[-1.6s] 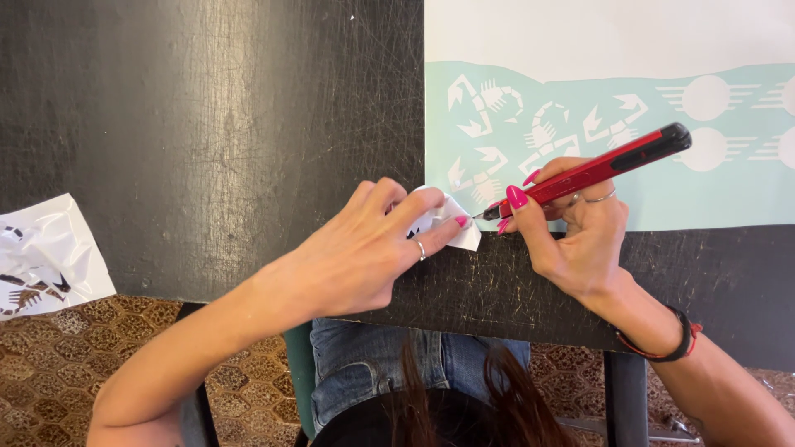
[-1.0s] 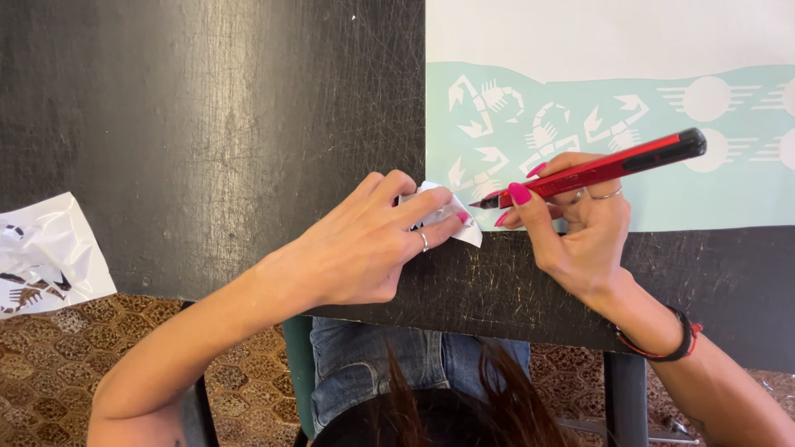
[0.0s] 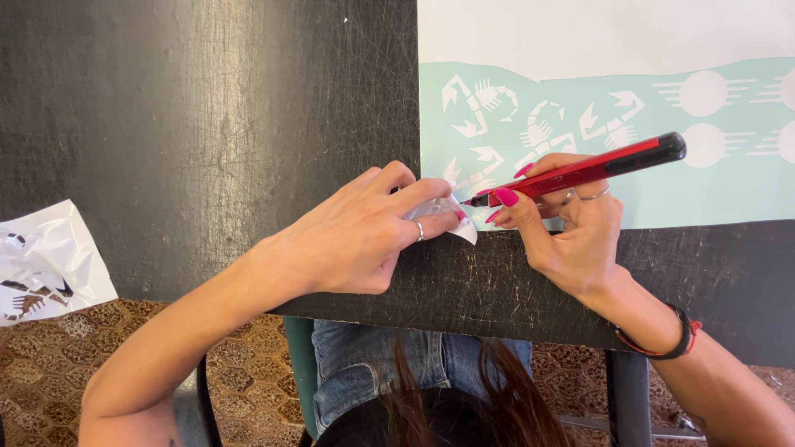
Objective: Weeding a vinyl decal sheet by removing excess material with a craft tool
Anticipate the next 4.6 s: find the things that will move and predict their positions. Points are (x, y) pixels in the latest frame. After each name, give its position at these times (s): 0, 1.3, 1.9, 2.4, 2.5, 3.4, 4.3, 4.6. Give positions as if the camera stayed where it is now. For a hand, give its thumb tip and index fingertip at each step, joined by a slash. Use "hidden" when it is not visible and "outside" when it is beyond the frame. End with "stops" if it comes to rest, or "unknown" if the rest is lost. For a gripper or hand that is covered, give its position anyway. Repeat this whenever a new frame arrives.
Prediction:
crumpled white vinyl scrap: (442, 214) (439, 223) (440, 222) (439, 220) (439, 221) (433, 222) stops
left hand: (396, 240)/(457, 218) (403, 258)/(453, 222) (404, 260)/(454, 221) (403, 257)/(453, 220) (403, 257)/(453, 220) (393, 252)/(446, 226) (387, 245)/(440, 230) (383, 246)/(438, 228)

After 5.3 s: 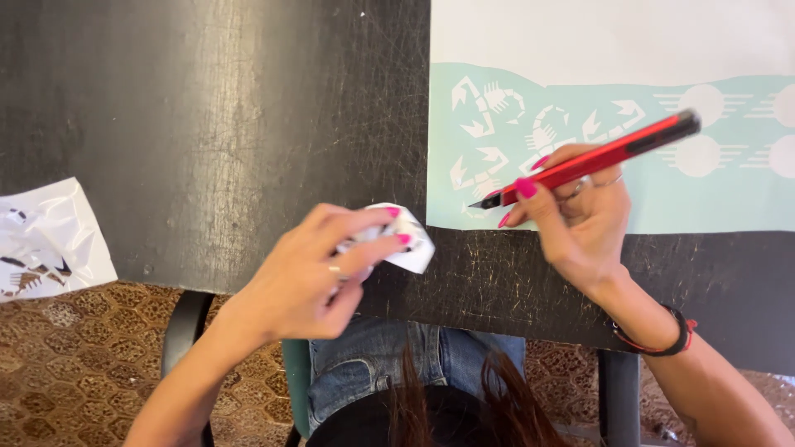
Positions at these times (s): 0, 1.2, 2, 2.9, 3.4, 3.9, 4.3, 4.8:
red craft knife: (585, 164) (544, 134) (602, 113) (568, 117) (657, 100) (585, 169) stops
crumpled white vinyl scrap: (391, 238) (37, 295) outside stops
left hand: (355, 275)/(401, 242) (74, 362)/(45, 340) (454, 202)/(458, 187) (472, 186)/(458, 181) (11, 236)/(6, 243) outside (238, 258)/(264, 237) (448, 264)/(440, 220)
right hand: (521, 183)/(534, 173) (491, 149)/(515, 140) (570, 118)/(577, 106) (517, 142)/(530, 131) (618, 116)/(634, 111) (532, 187)/(553, 175) stops

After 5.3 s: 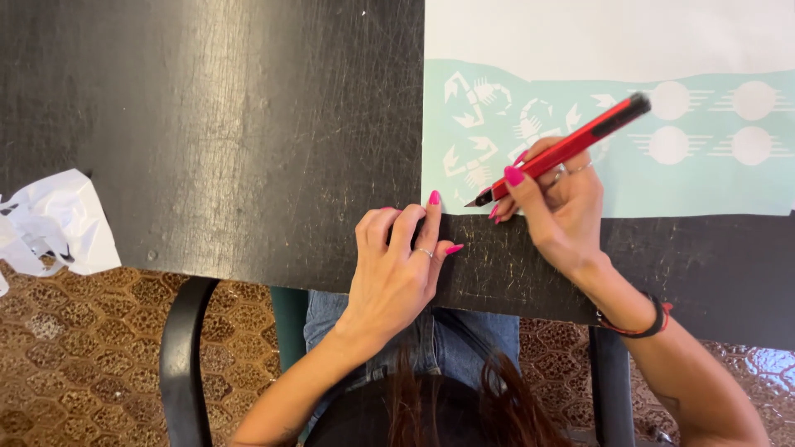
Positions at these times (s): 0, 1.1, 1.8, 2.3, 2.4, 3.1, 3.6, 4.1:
red craft knife: (559, 153) (556, 148) (566, 146) (562, 146) (562, 146) (575, 152) stops
left hand: (449, 237)/(438, 198) (458, 247)/(455, 209) (455, 244)/(454, 206) (457, 247)/(456, 209) (457, 247)/(456, 209) (449, 241)/(442, 205) stops
right hand: (511, 174)/(523, 157) (509, 168)/(522, 156) (521, 163)/(532, 151) (515, 165)/(528, 153) (514, 165)/(527, 153) (530, 172)/(540, 163) stops

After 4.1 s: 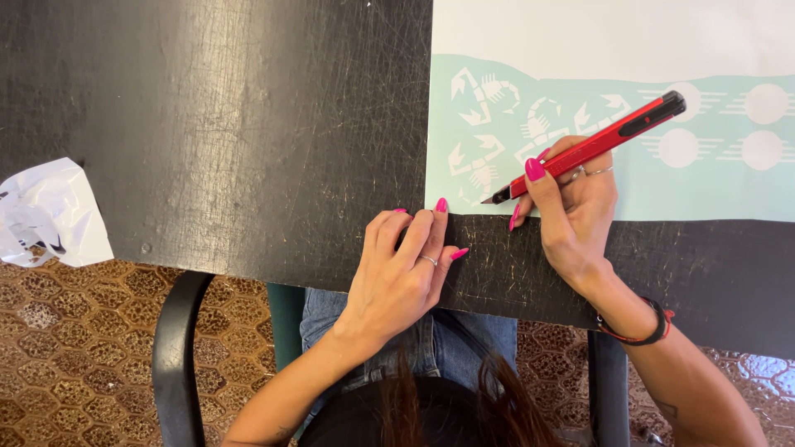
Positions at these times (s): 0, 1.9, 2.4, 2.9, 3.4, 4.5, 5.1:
red craft knife: (584, 150) (580, 152) (574, 154) (567, 151) (677, 48) (641, 35) (640, 36)
right hand: (536, 168)/(548, 159) (529, 166)/(545, 157) (524, 169)/(539, 159) (519, 166)/(534, 155) (598, 65)/(623, 58) (584, 43)/(606, 44) (581, 48)/(603, 47)

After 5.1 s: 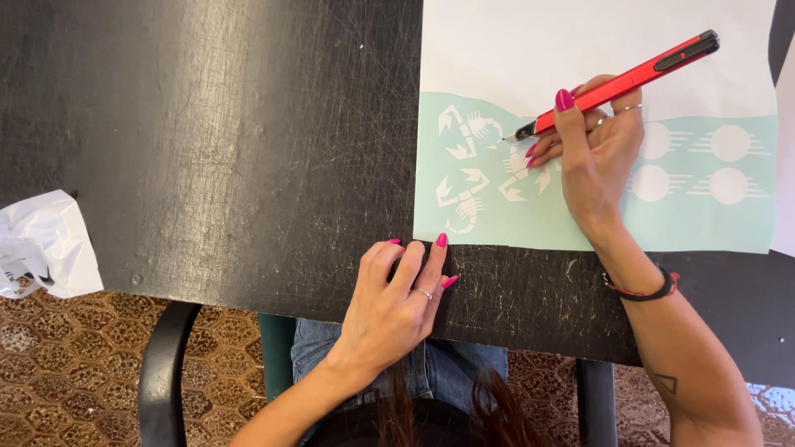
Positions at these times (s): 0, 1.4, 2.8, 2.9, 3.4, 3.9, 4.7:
left hand: (445, 274)/(443, 237) (444, 274)/(443, 237) (486, 184)/(475, 153) (486, 185)/(463, 164) (458, 166)/(485, 106) (423, 185)/(439, 145) (416, 184)/(435, 145)

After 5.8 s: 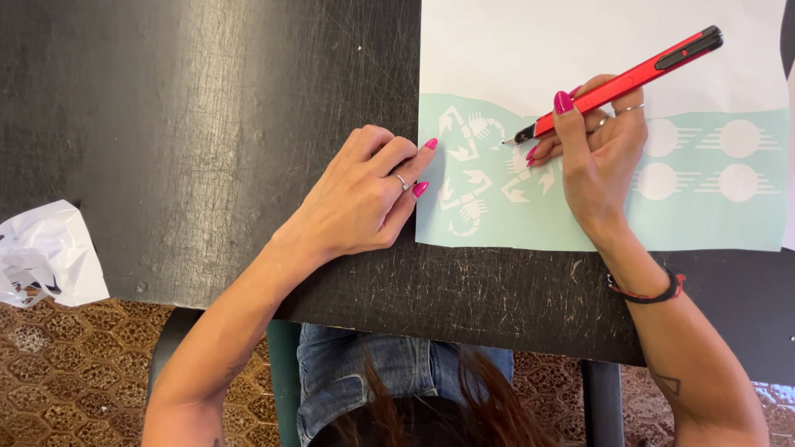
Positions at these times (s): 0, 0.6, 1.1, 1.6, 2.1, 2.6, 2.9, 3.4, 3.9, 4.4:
red craft knife: (614, 88) (620, 90) (613, 102) (613, 103) (605, 98) (603, 92) (605, 91) (606, 88) (676, 96) (332, 186)
left hand: (415, 184)/(434, 147) (418, 191)/(430, 157) (412, 209)/(417, 177) (408, 210)/(421, 168) (412, 206)/(420, 175) (415, 196)/(426, 164) (415, 194)/(426, 163) (414, 192)/(428, 159) (352, 158)/(373, 196) (195, 380)/(200, 328)
right hand: (558, 97)/(580, 96) (578, 95)/(593, 89) (570, 109)/(587, 102) (566, 107)/(582, 101) (565, 98)/(584, 96) (560, 94)/(578, 89) (560, 94)/(579, 86) (556, 91)/(578, 83) (604, 95)/(637, 83) (348, 227)/(355, 174)

